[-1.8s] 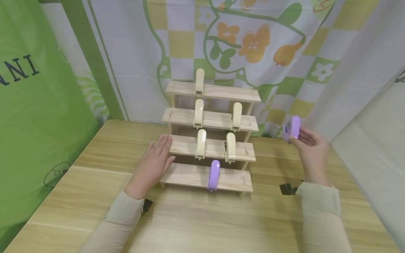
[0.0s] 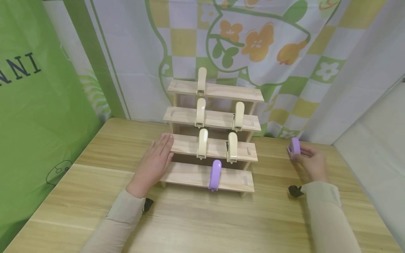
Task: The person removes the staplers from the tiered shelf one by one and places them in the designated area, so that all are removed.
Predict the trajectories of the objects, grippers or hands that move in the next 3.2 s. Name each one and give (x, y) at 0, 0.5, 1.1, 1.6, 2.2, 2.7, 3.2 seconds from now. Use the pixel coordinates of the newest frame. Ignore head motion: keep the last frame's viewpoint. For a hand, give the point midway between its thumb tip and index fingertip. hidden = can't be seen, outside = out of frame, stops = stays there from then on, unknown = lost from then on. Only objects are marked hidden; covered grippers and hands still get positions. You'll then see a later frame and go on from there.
right hand: (296, 150) (297, 153) (297, 154) (304, 148) (293, 130) (266, 116) (238, 102)

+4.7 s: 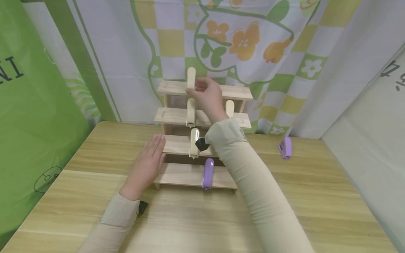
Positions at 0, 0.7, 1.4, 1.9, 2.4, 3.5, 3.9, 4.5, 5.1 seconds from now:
cream stapler: (191, 80) (191, 80) (194, 81) (203, 80) (217, 84) (268, 112) (276, 125) (271, 136) (268, 143)
right hand: (194, 86) (194, 86) (197, 87) (204, 88) (218, 92) (268, 118) (276, 130) (272, 140) (270, 147)

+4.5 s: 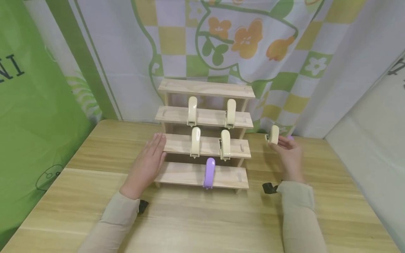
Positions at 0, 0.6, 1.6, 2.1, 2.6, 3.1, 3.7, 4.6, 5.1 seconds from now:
cream stapler: (273, 136) (270, 143) (269, 145) stops
right hand: (274, 140) (272, 146) (272, 149) (273, 151) (274, 150) (275, 149) (279, 137) (254, 131) (244, 126)

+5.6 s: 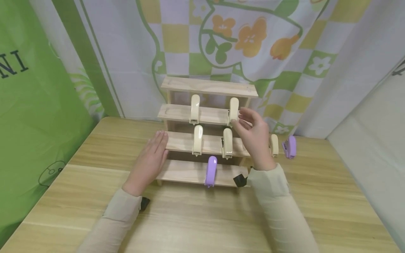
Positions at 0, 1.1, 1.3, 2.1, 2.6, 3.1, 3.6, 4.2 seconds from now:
cream stapler: (234, 111) (233, 111) (232, 110) (231, 110) (239, 111) (259, 118) (277, 129) (291, 143)
right hand: (239, 115) (236, 114) (238, 114) (234, 114) (241, 116) (261, 121) (279, 132) (293, 144)

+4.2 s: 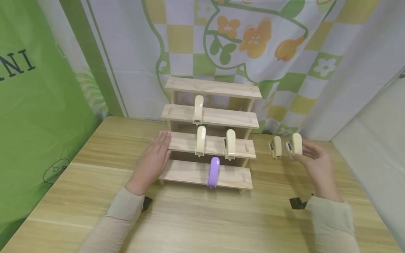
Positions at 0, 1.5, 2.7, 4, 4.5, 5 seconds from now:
cream stapler: (295, 145) (301, 167) stops
right hand: (297, 146) (304, 170) (309, 157) (265, 137) (242, 128) (222, 120)

